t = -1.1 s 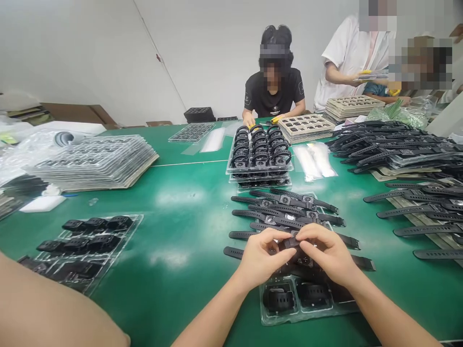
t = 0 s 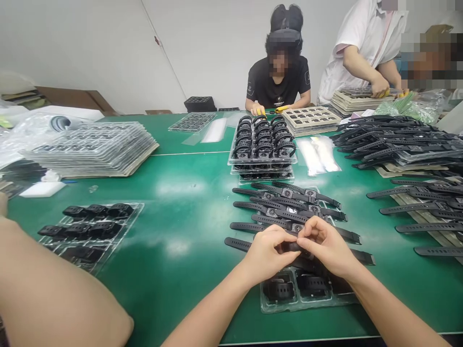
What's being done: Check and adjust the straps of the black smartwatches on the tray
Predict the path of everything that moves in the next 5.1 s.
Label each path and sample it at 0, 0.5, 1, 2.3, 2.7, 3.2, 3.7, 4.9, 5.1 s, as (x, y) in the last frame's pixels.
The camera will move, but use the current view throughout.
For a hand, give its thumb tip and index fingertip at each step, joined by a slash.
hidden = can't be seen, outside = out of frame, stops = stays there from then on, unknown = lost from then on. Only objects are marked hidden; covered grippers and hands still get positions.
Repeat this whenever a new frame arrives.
black smartwatch: (294, 247) (294, 236) (295, 234) (295, 240) (296, 241) (295, 244) (298, 246) (345, 279) (340, 285)
left hand: (296, 252)/(301, 245) (293, 243)/(291, 229) (287, 234)/(291, 240) (291, 240)/(291, 249) (290, 243)/(290, 250) (289, 244)/(287, 245) (290, 246)/(289, 247) (286, 226)/(283, 230) (283, 222)/(280, 226)
right hand: (297, 239)/(306, 237) (297, 238)/(292, 228) (297, 237)/(294, 230) (299, 237)/(288, 236) (299, 237)/(288, 236) (293, 242)/(287, 237) (293, 244)/(291, 241) (349, 288)/(334, 265) (355, 278)/(343, 257)

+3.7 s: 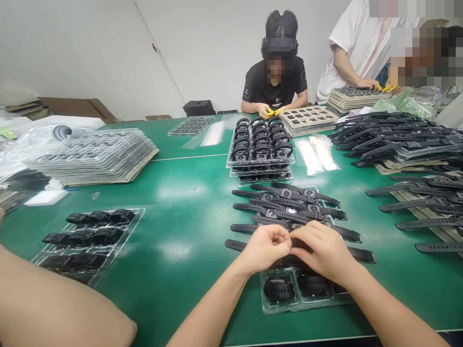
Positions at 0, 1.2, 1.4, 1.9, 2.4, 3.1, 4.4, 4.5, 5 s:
black smartwatch: (297, 246) (348, 282) (342, 286) stops
black smartwatch: (279, 261) (279, 261) (279, 261) (279, 261) (271, 241) (233, 217) (283, 236) (285, 237) (290, 237)
left hand: (289, 246)/(288, 248) (285, 227)/(282, 231) (281, 223)/(279, 226) (269, 212)/(265, 215) (269, 218)/(272, 215) (228, 201)/(234, 207) (289, 237)/(289, 231) (295, 243)/(291, 233) (290, 241)/(291, 237)
right hand: (292, 245)/(290, 241) (350, 287)/(334, 264) (355, 276)/(342, 256) (314, 256)/(311, 259) (286, 241)/(291, 252) (259, 267)/(244, 237) (288, 231)/(289, 232) (288, 232)/(293, 237) (297, 222)/(302, 232)

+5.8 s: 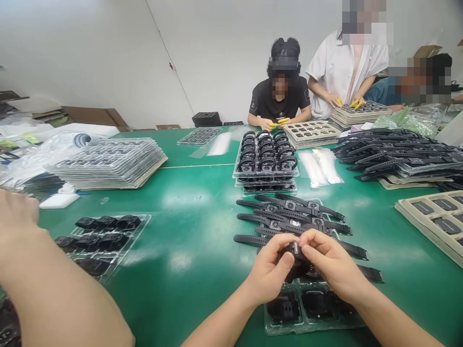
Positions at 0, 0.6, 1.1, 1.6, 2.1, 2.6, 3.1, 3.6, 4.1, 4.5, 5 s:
black smartwatch: (295, 258) (295, 262) (289, 300) (285, 286) (288, 276) (291, 267) (290, 270) (291, 268) (290, 266) (300, 255) (303, 252)
left hand: (293, 255)/(301, 243) (303, 263)/(310, 249) (302, 271)/(293, 284) (294, 251)/(299, 264) (293, 251)/(301, 270) (292, 253)/(302, 263) (288, 248)/(300, 254) (288, 251)/(303, 261) (287, 252)/(304, 261) (297, 258)/(308, 248) (295, 259)/(302, 248)
right hand: (298, 246)/(300, 250) (301, 249)/(303, 239) (294, 262)/(295, 269) (299, 211)/(300, 220) (310, 204)/(309, 207) (293, 261)/(297, 272) (294, 264)/(298, 280) (297, 262)/(300, 278) (296, 262)/(298, 277) (298, 255)/(298, 246) (303, 241)/(304, 249)

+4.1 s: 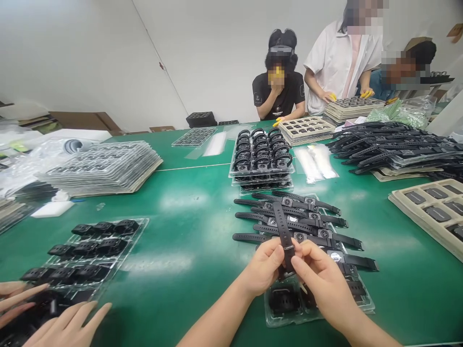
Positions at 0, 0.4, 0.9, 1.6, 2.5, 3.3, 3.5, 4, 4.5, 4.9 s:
black smartwatch: (287, 260) (297, 250) (299, 247) (302, 249) (285, 261) (295, 260) (300, 255) (295, 253) (293, 253) (289, 242)
left hand: (283, 247)/(301, 255) (294, 253)/(305, 242) (292, 254)/(298, 242) (295, 255)/(303, 256) (292, 275)/(295, 245) (310, 265)/(307, 251) (308, 264)/(303, 249) (303, 260)/(298, 244) (302, 261)/(295, 245) (295, 248)/(288, 235)
right hand: (292, 256)/(295, 270) (294, 249)/(294, 241) (299, 236)/(301, 243) (304, 242)/(302, 246) (292, 264)/(284, 270) (309, 259)/(297, 254) (320, 254)/(307, 241) (313, 253)/(300, 248) (308, 256)/(295, 252) (302, 244)/(293, 241)

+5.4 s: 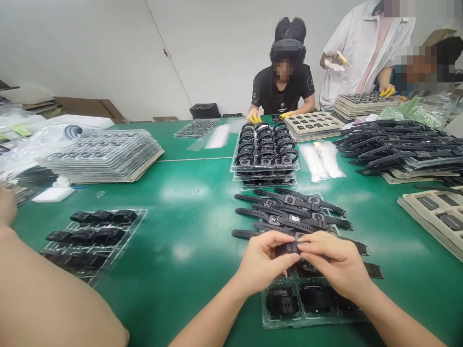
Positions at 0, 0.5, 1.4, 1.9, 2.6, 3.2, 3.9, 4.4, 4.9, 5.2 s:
black smartwatch: (292, 250) (295, 246) (304, 246) (311, 263) (314, 271) (293, 255) (287, 261) (277, 269) stops
black smartwatch: (310, 265) (310, 265) (310, 265) hidden hidden hidden hidden (311, 256) (282, 231) (236, 220)
left hand: (302, 257)/(294, 244) (301, 254)/(293, 239) (294, 251)/(293, 234) (297, 260)/(307, 258) (298, 275)/(308, 273) (263, 237)/(273, 233) (274, 242)/(283, 245) (277, 241)/(286, 244) (285, 251)/(280, 221) (250, 215)/(246, 206)
right hand: (304, 252)/(296, 251) (307, 249)/(303, 247) (305, 248)/(295, 237) (304, 265)/(295, 258) (304, 273)/(297, 270) (293, 264)/(282, 251) (299, 265)/(295, 257) (328, 261)/(336, 268) (318, 229)/(302, 239) (320, 251)/(334, 242)

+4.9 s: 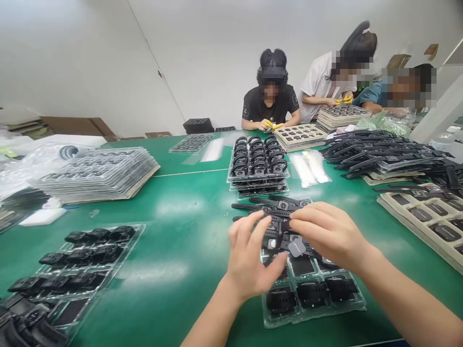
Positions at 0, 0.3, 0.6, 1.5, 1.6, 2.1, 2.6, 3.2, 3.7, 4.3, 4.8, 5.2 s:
black smartwatch: (276, 229) (236, 222) (253, 229) (244, 223) (249, 223) (255, 230) (257, 234) (260, 235) (259, 234) (258, 242) (269, 250) (278, 251)
left hand: (279, 247)/(273, 221) (248, 217)/(244, 209) (256, 214)/(254, 213) (243, 212)/(243, 213) (244, 213)/(247, 211) (241, 217)/(259, 212) (243, 220)/(262, 215) (243, 221)/(266, 217) (245, 222)/(268, 218) (251, 226)/(265, 220) (252, 230)/(269, 243) (270, 238)/(281, 252)
right hand: (304, 225)/(292, 234) (304, 240)/(312, 229) (272, 266)/(263, 281) (299, 252)/(289, 250) (297, 245)/(289, 248) (276, 240)/(264, 237) (277, 231)/(271, 229) (270, 234)/(268, 238) (270, 232)/(269, 238) (279, 218)/(282, 221) (287, 221)/(280, 224) (289, 226)/(284, 222)

